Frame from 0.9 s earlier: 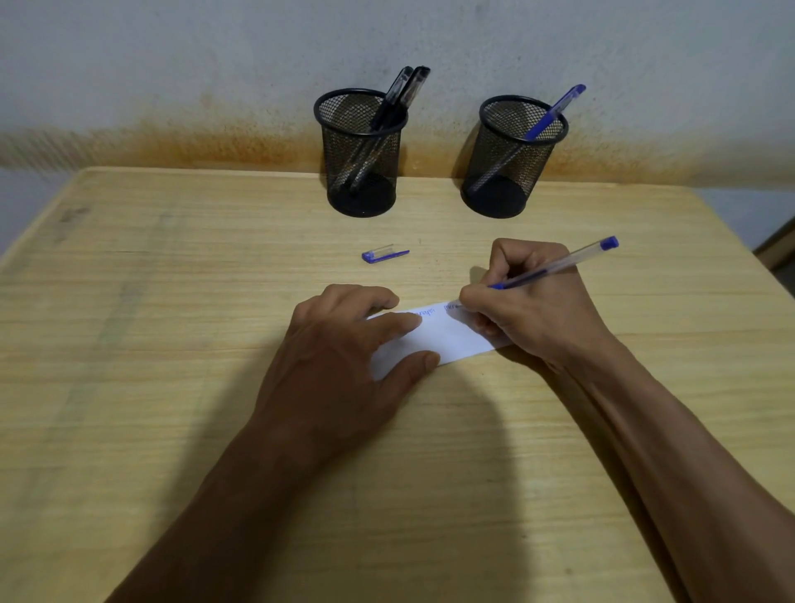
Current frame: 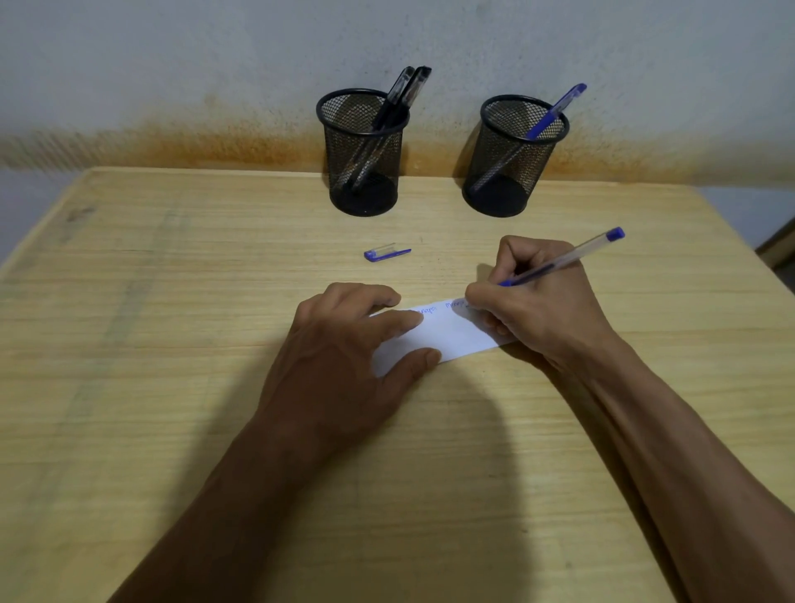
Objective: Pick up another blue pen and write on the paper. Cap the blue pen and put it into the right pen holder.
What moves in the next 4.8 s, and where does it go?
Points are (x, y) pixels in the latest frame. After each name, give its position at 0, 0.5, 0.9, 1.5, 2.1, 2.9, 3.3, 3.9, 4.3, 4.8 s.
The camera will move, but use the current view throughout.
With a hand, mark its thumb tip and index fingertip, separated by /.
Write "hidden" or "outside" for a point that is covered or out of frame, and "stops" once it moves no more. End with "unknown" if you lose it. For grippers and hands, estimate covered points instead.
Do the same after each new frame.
blue pen with clear barrel: (553, 264) (556, 265) (631, 258) (677, 243) (643, 242) (655, 310) (627, 343) (551, 331) (661, 158) (585, 98)
clear and blue pen cap: (386, 252) (386, 252) (386, 252) (400, 251) (434, 212) (439, 339) (457, 362) (494, 330) (715, 56) (644, 50)
left hand: (433, 350)/(418, 324) (433, 350)/(418, 322) (427, 340)/(411, 307) (391, 244)/(389, 265) (428, 220)/(427, 213) (425, 343)/(442, 342) (443, 372)/(462, 373) (478, 332)/(497, 322) (587, 189)/(549, 131) (556, 123)/(487, 80)
right hand: (473, 292)/(499, 296) (475, 288)/(498, 294) (537, 242)/(580, 248) (586, 212)/(624, 213) (580, 224)/(592, 210) (590, 303)/(554, 321) (555, 327)/(546, 374) (518, 348)/(510, 327) (673, 115)/(689, 93) (614, 58)/(610, 86)

